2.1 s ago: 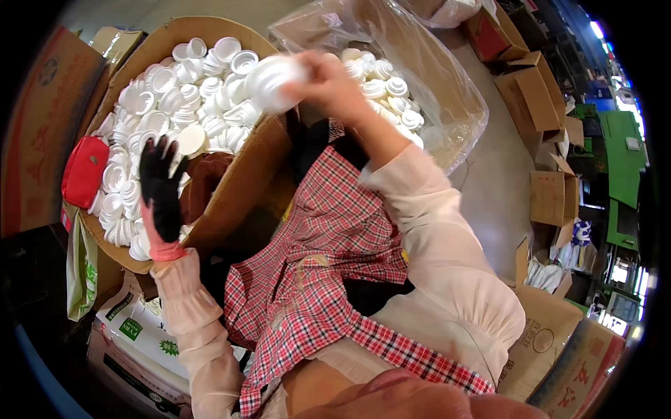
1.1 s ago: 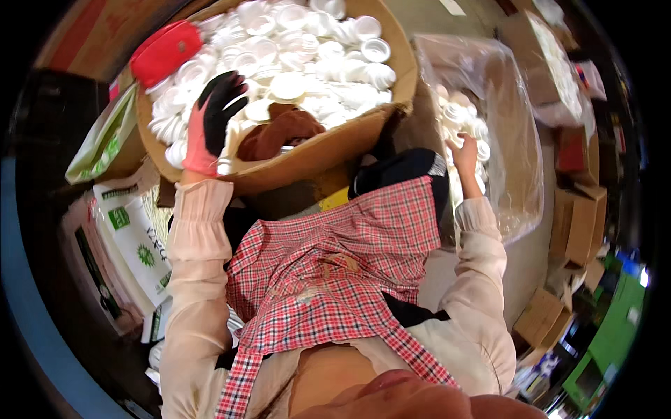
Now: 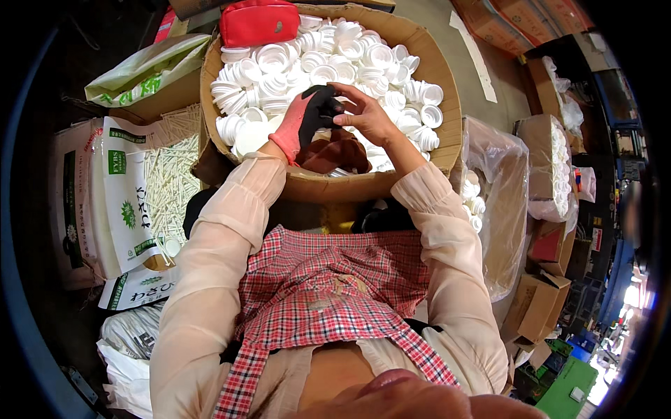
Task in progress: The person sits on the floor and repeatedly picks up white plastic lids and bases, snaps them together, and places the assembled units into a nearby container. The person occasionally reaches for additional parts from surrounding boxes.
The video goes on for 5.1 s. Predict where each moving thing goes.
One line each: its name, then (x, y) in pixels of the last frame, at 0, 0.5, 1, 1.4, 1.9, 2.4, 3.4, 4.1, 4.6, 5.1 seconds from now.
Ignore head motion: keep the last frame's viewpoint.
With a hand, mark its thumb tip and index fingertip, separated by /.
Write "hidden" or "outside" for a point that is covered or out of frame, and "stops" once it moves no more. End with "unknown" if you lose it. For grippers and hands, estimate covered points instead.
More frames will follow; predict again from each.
cream round plastic base: hidden (330, 92) (306, 85) (311, 93) (305, 81) (314, 89) (351, 113) (368, 127) (413, 144) (458, 248)
white ribbed plastic lid: hidden hidden hidden hidden hidden (385, 88) (363, 117) (372, 127) (412, 144) (459, 248)
left hand: (333, 98)/(340, 95) (261, 68)/(280, 65) (275, 61)/(322, 58) (275, 60)/(328, 58) (265, 57)/(315, 48) (285, 65)/(325, 58) (369, 138)/(363, 85) (373, 136)/(373, 96) (353, 118)/(365, 92) (335, 113)/(346, 104)
right hand: (334, 121)/(330, 84) (352, 97)/(349, 75) (386, 120)/(380, 107) (395, 118)/(394, 101) (377, 112)/(375, 95) (395, 80)/(388, 69) (355, 140)/(376, 100) (411, 95)/(371, 100) (404, 155)/(410, 119) (453, 247)/(463, 250)

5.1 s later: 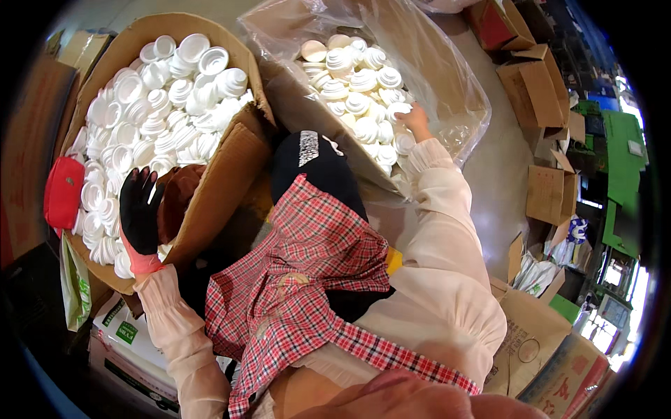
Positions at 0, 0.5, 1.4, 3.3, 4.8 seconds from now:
white ribbed plastic lid: hidden (367, 122) (390, 67) hidden (107, 241)
cream round plastic base: hidden hidden hidden (84, 269) (106, 244)
left hand: (132, 195)/(137, 170) (145, 187)/(148, 166) (222, 166)/(205, 120) (80, 280)/(70, 237) (97, 258)/(92, 214)
right hand: (395, 116)/(408, 109) (363, 123)/(380, 111) (392, 79)/(397, 76) (129, 151)/(132, 143) (133, 251)/(91, 243)

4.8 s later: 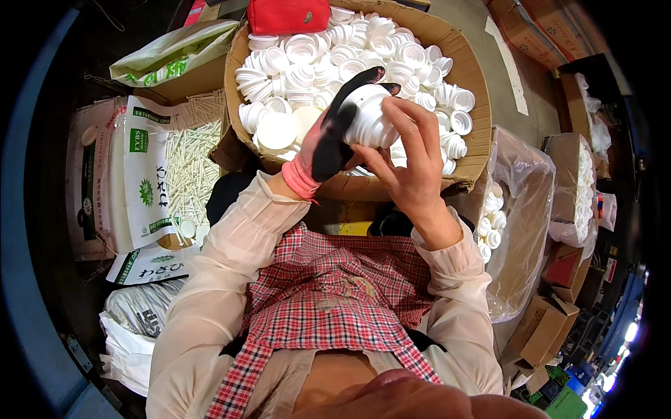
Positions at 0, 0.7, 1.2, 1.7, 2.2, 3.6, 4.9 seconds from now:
white ribbed plastic lid: (372, 117) (361, 107) (475, 226) hidden hidden hidden hidden
cream round plastic base: (359, 112) (359, 106) (473, 228) hidden hidden hidden hidden
cream round plastic base: hidden hidden hidden (297, 108) (301, 79) (347, 105) (349, 107)
white ribbed plastic lid: hidden hidden hidden hidden hidden (396, 115) (356, 109)
left hand: (352, 108)/(372, 82) (357, 125)/(359, 95) (268, 125)/(269, 103) (301, 101)/(300, 92) (267, 61)/(316, 54) (315, 74)/(370, 74) (360, 118)/(364, 79)
right hand: (365, 148)/(386, 105) (387, 98)/(377, 94) (481, 220)/(483, 221) (466, 149)/(465, 137) (371, 80)/(374, 73) (410, 107)/(392, 94) (360, 137)/(376, 87)

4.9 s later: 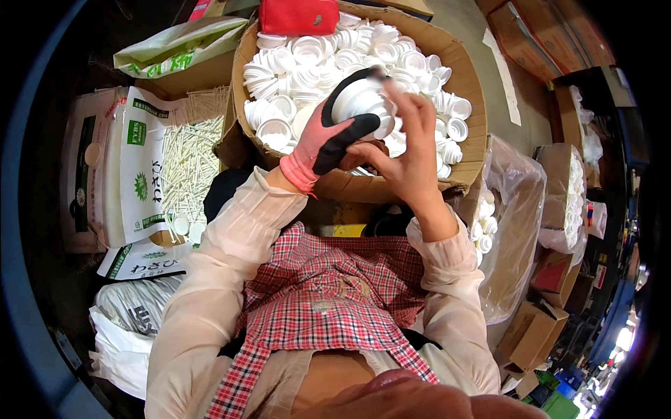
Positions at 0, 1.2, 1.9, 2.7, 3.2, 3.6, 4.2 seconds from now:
cream round plastic base: (359, 107) (489, 215) (475, 206) hidden hidden hidden hidden
white ribbed plastic lid: (366, 109) (490, 214) (476, 204) hidden hidden hidden hidden
white ribbed lid with base: hidden hidden hidden (458, 182) (478, 223) hidden hidden
left hand: (370, 118)/(373, 82) (323, 89)/(325, 80) (277, 113)/(271, 98) (246, 92)/(240, 88) (244, 98)/(231, 88) (275, 108)/(269, 93) (268, 78)/(274, 75)
right hand: (368, 136)/(387, 89) (491, 214)/(495, 218) (485, 209)/(487, 216) (454, 185)/(461, 185) (478, 226)/(477, 230) (490, 181)/(490, 177) (310, 102)/(315, 105)

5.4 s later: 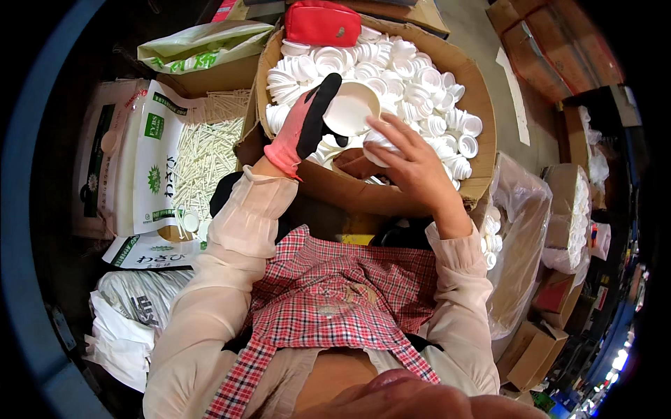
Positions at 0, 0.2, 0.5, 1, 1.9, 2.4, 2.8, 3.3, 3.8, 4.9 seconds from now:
cream round plastic base: (350, 108) (371, 102) (347, 89) (357, 112) (364, 124) (372, 123) (383, 128) (489, 271) hidden hidden
white ribbed plastic lid: (383, 148) (383, 150) (419, 139) (400, 126) (372, 127) (376, 124) (385, 129) (491, 270) hidden hidden
left hand: (333, 86)/(348, 92) (356, 96)/(354, 68) (317, 66)/(362, 60) (324, 77)/(375, 82) (371, 119)/(389, 100) (385, 133)/(391, 97) (382, 144)/(379, 120) (335, 95)/(341, 86) (280, 110)/(275, 95) (264, 65)/(308, 66)
right hand: (393, 164)/(371, 144) (383, 176)/(377, 138) (421, 169)/(417, 108) (402, 137)/(400, 107) (378, 153)/(380, 112) (395, 132)/(411, 95) (411, 104)/(397, 106) (492, 269)/(495, 272) (442, 288)/(451, 286) (359, 64)/(358, 63)

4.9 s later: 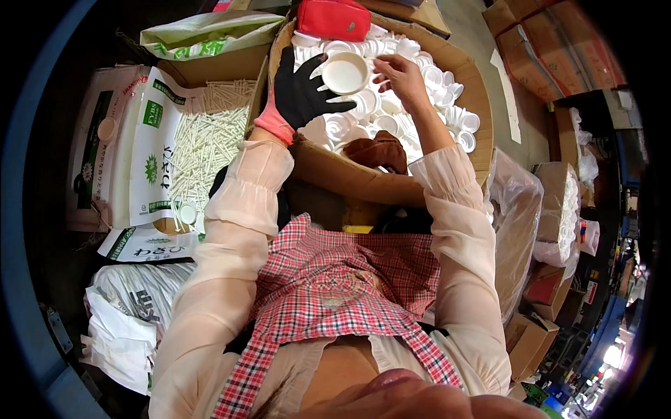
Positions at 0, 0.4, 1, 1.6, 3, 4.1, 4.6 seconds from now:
cream round plastic base: (345, 73) (353, 107) (362, 97) (378, 81) (387, 99) (401, 111) (410, 123)
white ribbed plastic lid: hidden hidden (408, 112) (415, 113) (422, 147) (412, 114) (413, 124)
left hand: (288, 52)/(329, 58) (319, 68)/(326, 76) (357, 127)/(339, 104) (361, 68)/(384, 68) (380, 79)/(407, 80) (408, 120)/(412, 89) (425, 137)/(422, 98)
right hand: (375, 60)/(373, 60) (373, 101)/(377, 100) (418, 110)/(425, 115) (427, 115)/(433, 117) (428, 161)/(421, 121) (407, 141)/(433, 104) (457, 103)/(413, 103)

